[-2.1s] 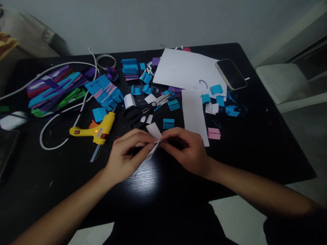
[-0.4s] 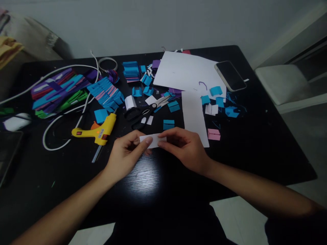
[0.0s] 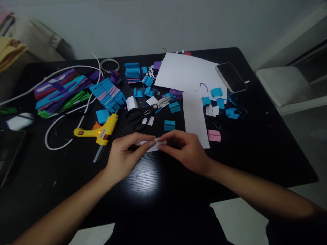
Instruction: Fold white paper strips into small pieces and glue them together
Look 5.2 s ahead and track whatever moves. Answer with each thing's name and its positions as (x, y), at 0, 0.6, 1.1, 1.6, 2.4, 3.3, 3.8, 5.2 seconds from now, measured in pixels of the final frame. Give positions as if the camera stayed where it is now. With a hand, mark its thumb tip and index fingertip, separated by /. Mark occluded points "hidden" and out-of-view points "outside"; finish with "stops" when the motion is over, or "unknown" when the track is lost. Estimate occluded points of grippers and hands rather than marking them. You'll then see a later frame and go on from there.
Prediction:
folded white paper strip: (154, 144) (156, 142) (167, 120) (175, 109) (174, 113) (172, 119) stops
black-handled scissors: (150, 111) (150, 111) (151, 109) (140, 105) (147, 133) (147, 137) (147, 136) (145, 126)
left hand: (153, 143)/(154, 139) (143, 129)/(149, 126) (144, 118)/(141, 115) (137, 130)/(131, 124) (138, 142)/(133, 138) (137, 144)/(134, 142) (136, 143)/(134, 143) (143, 142)/(131, 149)
right hand: (158, 148)/(157, 141) (159, 145)/(162, 131) (171, 126)/(173, 121) (177, 115)/(177, 112) (177, 123)/(184, 114) (177, 128)/(183, 119) (179, 128)/(183, 119) (178, 125)/(180, 114)

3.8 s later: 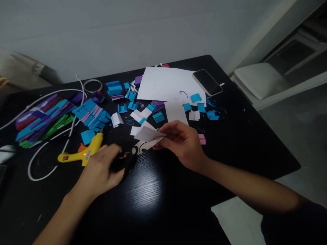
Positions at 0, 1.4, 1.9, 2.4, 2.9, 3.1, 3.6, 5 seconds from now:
folded white paper strip: (149, 133) (152, 132) (141, 147) (140, 156) (150, 137) (152, 134) (152, 129) (150, 139)
black-handled scissors: (133, 152) (129, 142) (111, 136) (109, 140) (124, 140) (119, 141) (125, 147) (132, 152)
left hand: (123, 160)/(121, 160) (130, 158)/(119, 167) (141, 157)/(131, 159) (138, 160)/(130, 161) (131, 159)/(120, 159) (128, 157)/(114, 157) (124, 155)/(113, 158) (126, 159)/(121, 163)
right hand: (156, 142)/(160, 132) (156, 139)/(158, 127) (145, 154)/(150, 151) (146, 161)/(143, 155) (154, 140)/(156, 131) (156, 137)/(160, 127) (156, 136)/(161, 128) (155, 146)/(159, 136)

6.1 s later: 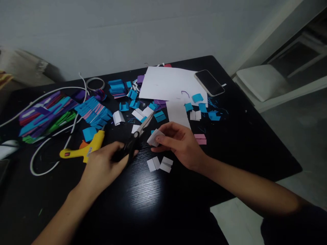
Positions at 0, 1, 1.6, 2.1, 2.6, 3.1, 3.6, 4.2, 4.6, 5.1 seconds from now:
folded white paper strip: (155, 138) (145, 156) (142, 153) (138, 155) (142, 159) (145, 156) (148, 158) (150, 161) (150, 162) (149, 164)
left hand: (134, 152)/(125, 154) (145, 158)/(145, 149) (145, 159)/(139, 148) (144, 158)/(137, 149) (143, 159)/(144, 149) (141, 157)/(138, 156) (143, 155)/(143, 160) (144, 158)/(144, 162) stops
right hand: (157, 138)/(158, 132) (146, 158)/(146, 152) (146, 156)/(147, 143) (142, 158)/(146, 155) (143, 159)/(146, 156) (143, 158)/(144, 150) (143, 162)/(145, 150) (144, 162)/(145, 152) (142, 157)/(147, 157) (144, 159)/(147, 160)

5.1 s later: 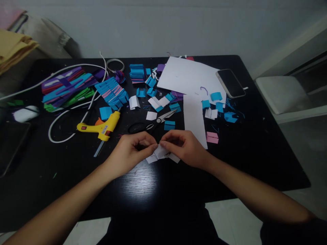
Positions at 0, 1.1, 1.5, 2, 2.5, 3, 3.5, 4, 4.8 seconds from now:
folded white paper strip: (161, 150) (157, 147) (157, 145) (158, 159) (163, 169) (159, 157) (160, 158) (157, 154) (144, 152)
small folded blue paper: (170, 125) (170, 125) (170, 125) (170, 125) (170, 125) (170, 125) (170, 125) (172, 125) (148, 155)
small creased white paper piece: (163, 154) (163, 154) (163, 154) (161, 164) hidden hidden hidden hidden (181, 132)
small creased white paper piece: (175, 158) (175, 158) (175, 158) (172, 167) (169, 174) (190, 139) stops
left hand: (158, 145)/(156, 148) (155, 143)/(153, 146) (159, 148)/(155, 154) (149, 135)/(148, 139) (150, 143)/(152, 142) (148, 138)/(153, 129) (154, 163)/(158, 157) (152, 159)/(156, 154) (141, 153)/(144, 152)
right hand: (158, 144)/(159, 146) (157, 154)/(160, 150) (158, 147)/(161, 142) (157, 158)/(160, 155) (162, 163)/(163, 164) (153, 155)/(149, 151) (177, 137)/(168, 137) (172, 127)/(168, 119) (154, 160)/(147, 156)

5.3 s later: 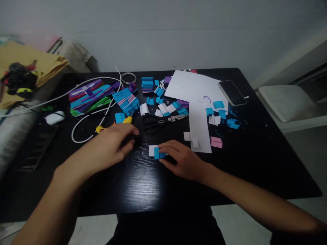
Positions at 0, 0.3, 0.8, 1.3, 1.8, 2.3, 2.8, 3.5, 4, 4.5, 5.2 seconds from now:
yellow hot glue gun: (121, 127) (118, 130) (112, 132) (131, 144) (130, 144) (125, 144) (133, 149) (127, 148) (116, 137) (121, 138) (122, 137)
left hand: (134, 140)/(139, 135) (110, 134)/(117, 125) (118, 135)/(116, 136) (135, 148)/(128, 152) (135, 148)/(124, 152) (130, 150)/(122, 152) (138, 154)/(131, 155) (134, 152)/(123, 155) (117, 143)/(117, 136) (114, 140)/(120, 131) (157, 152)/(160, 143)
right hand: (161, 160)/(158, 154) (164, 159)/(155, 147) (166, 164)/(156, 155) (165, 162)/(155, 154) (164, 162)/(156, 155) (164, 162)/(157, 154) (165, 162)/(158, 156) (165, 162)/(158, 157) (165, 162)/(157, 157) (168, 159)/(161, 148) (164, 159)/(163, 144)

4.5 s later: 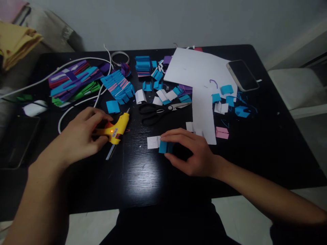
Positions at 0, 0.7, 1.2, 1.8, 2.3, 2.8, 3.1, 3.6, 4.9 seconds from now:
folded white paper strip: (155, 142) (155, 142) (155, 142) (159, 141) (160, 141) (160, 141) (160, 141) (163, 141) (166, 144)
small folded blue paper: (165, 147) (163, 147) (162, 148) (151, 141) (153, 142) (155, 142) (155, 142) (153, 142) (156, 145)
left hand: (106, 133)/(113, 122) (156, 147)/(159, 136) (159, 157)/(167, 142) (148, 149)/(151, 142) (151, 150)/(154, 142) (152, 149)/(158, 143) (151, 148)/(157, 143) (153, 148)/(156, 142) (158, 148)/(157, 147)
right hand: (169, 154)/(160, 142) (164, 154)/(162, 137) (163, 154)/(165, 141) (165, 147)/(158, 145) (165, 148)/(159, 146) (165, 147)/(159, 145) (165, 147)/(158, 145) (160, 146)/(158, 134) (161, 146)/(161, 145)

